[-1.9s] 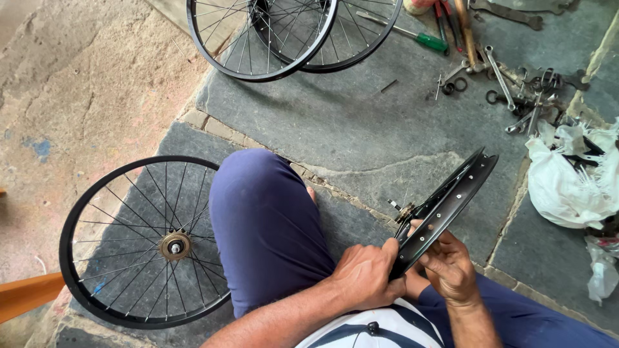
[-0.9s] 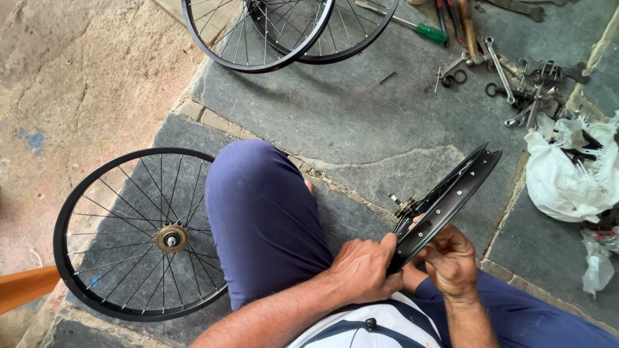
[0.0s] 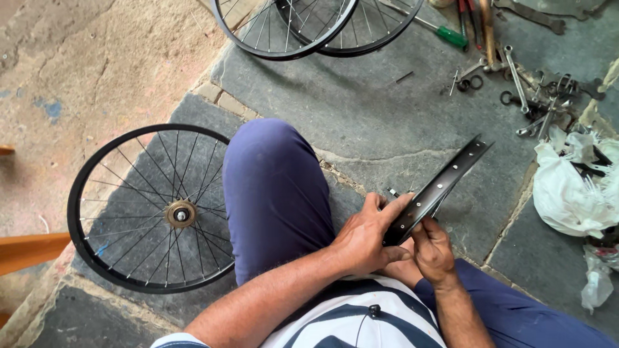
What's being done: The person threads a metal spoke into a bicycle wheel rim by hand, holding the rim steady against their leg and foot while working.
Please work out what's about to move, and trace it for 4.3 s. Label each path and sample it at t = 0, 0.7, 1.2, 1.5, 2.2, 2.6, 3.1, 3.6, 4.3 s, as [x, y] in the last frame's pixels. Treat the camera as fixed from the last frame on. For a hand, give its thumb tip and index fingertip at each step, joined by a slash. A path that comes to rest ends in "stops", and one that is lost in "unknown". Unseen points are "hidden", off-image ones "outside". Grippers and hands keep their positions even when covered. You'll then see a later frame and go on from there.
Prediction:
black spoked bicycle wheel with sprocket: [426, 201] [426, 198] [417, 194] [418, 190] [427, 193] stops
left hand: [406, 259]/[409, 192] [425, 224]/[412, 190] [387, 243]/[381, 216] [391, 240]/[381, 217] [404, 245]/[385, 223] [406, 253]/[388, 230] stops
right hand: [415, 224]/[405, 214] [416, 219]/[408, 230] [414, 213]/[421, 204] [426, 219]/[427, 211] [408, 209]/[412, 198] [415, 215]/[433, 207] [418, 216]/[423, 202] [415, 211]/[429, 205] [428, 225]/[417, 199]

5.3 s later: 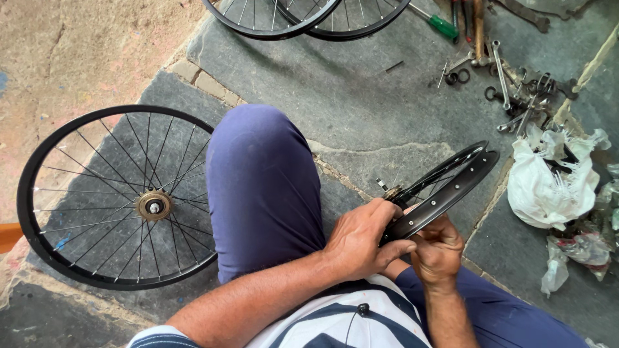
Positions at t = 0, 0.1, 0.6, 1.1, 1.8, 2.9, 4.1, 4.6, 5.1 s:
black spoked bicycle wheel with sprocket: [425, 200] [424, 199] [423, 200] [423, 200] [411, 200] [419, 206] [447, 195] [428, 200] [427, 199]
left hand: [413, 250]/[397, 217] [411, 249]/[395, 216] [413, 249]/[397, 216] [413, 248]/[394, 217] [375, 260]/[369, 230] [387, 121]/[378, 101] [464, 234]/[499, 208] [394, 228]/[388, 202] [389, 228]/[384, 203]
right hand: [410, 232]/[419, 219] [408, 236]/[418, 224] [411, 233]/[416, 221] [409, 232]/[427, 224] [403, 225]/[410, 218] [420, 231]/[417, 221] [456, 219]/[428, 208] [453, 214]/[439, 211] [431, 216]/[445, 208]

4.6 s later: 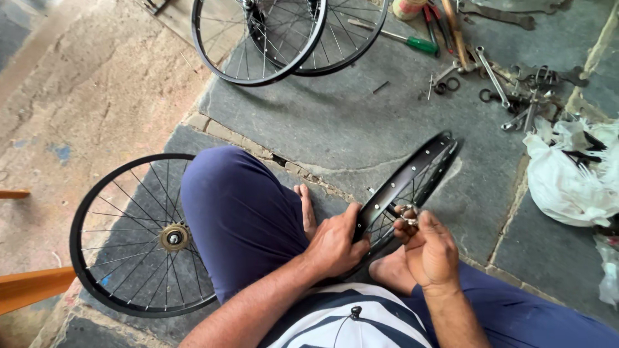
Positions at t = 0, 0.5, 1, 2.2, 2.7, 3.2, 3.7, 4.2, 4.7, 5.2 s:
left hand: [367, 236]/[357, 213] [362, 237]/[354, 214] [362, 238]/[352, 215] [354, 248]/[345, 232] [355, 256]/[347, 240] [355, 259]/[348, 244] [357, 263]/[349, 246] [356, 261]/[350, 245] [357, 258]/[350, 241] [356, 256]/[350, 239]
right hand: [424, 215]/[411, 214] [396, 220]/[409, 210] [390, 222]/[400, 213] [371, 222]/[371, 207] [396, 240]/[395, 216] [395, 235]/[393, 230] [380, 234]/[388, 218] [380, 244]/[378, 224] [396, 232]/[391, 220] [383, 240]/[392, 214]

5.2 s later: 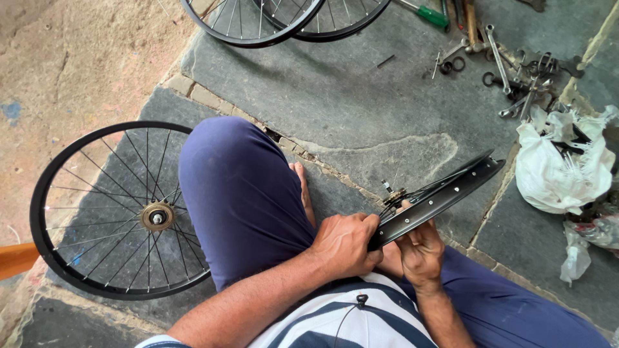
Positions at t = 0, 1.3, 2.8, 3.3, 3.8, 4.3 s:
left hand: [374, 250]/[368, 232] [432, 217]/[418, 187] [377, 247]/[372, 224] [381, 252]/[376, 227] stops
right hand: [396, 232]/[408, 207] [416, 222]/[413, 232] [418, 225]/[415, 205] [417, 228]/[413, 213] [420, 228]/[417, 211] [421, 230]/[409, 206]

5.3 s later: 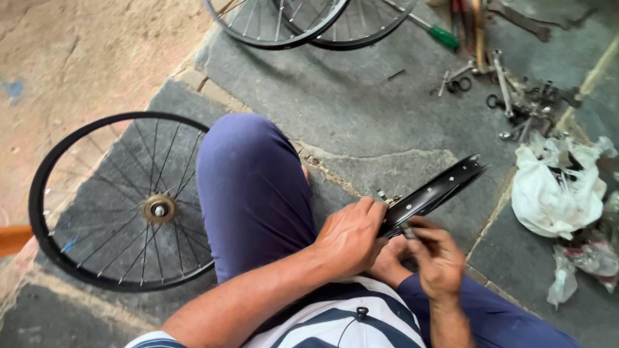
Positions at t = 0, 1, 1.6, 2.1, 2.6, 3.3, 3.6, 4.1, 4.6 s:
left hand: [385, 243]/[381, 213] [381, 250]/[375, 220] [379, 257]/[375, 227] [381, 256]/[374, 227] [382, 258]/[373, 231] [384, 260]/[375, 233] [382, 260]/[374, 233] stops
right hand: [413, 242]/[417, 234] [414, 226]/[416, 218] [418, 234]/[423, 221] [413, 231]/[408, 223] [411, 237]/[414, 214] [405, 228]/[413, 218] [412, 236]/[411, 217] [396, 232]/[394, 223] [400, 228]/[408, 214]

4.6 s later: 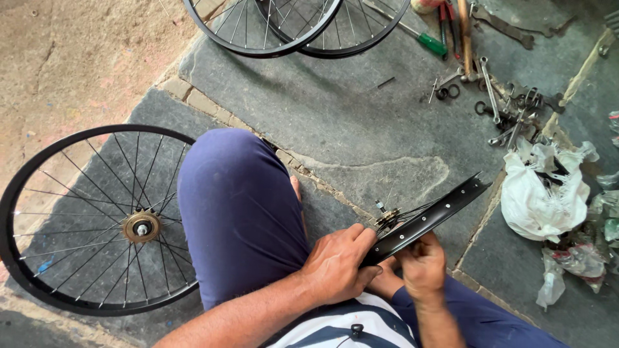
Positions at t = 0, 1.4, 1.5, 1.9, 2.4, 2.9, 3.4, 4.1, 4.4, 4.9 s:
black spoked bicycle wheel with sprocket: [413, 224] [407, 216] [404, 214] [408, 217] [411, 220] [410, 223] [409, 223] [414, 226] stops
left hand: [377, 275]/[370, 246] [372, 262]/[368, 230] [372, 263]/[372, 227] [375, 265]/[371, 229] [385, 262]/[372, 235] [378, 270]/[373, 235] [377, 274]/[374, 237] [380, 277]/[376, 240] stops
right hand: [395, 242]/[403, 228] [404, 231]/[413, 218] [409, 225]/[412, 217] [403, 230]/[420, 227] [429, 235]/[430, 225] [409, 239]/[406, 216] [401, 239]/[417, 216] [403, 240]/[411, 222] [403, 231]/[416, 227] [408, 231]/[424, 226]

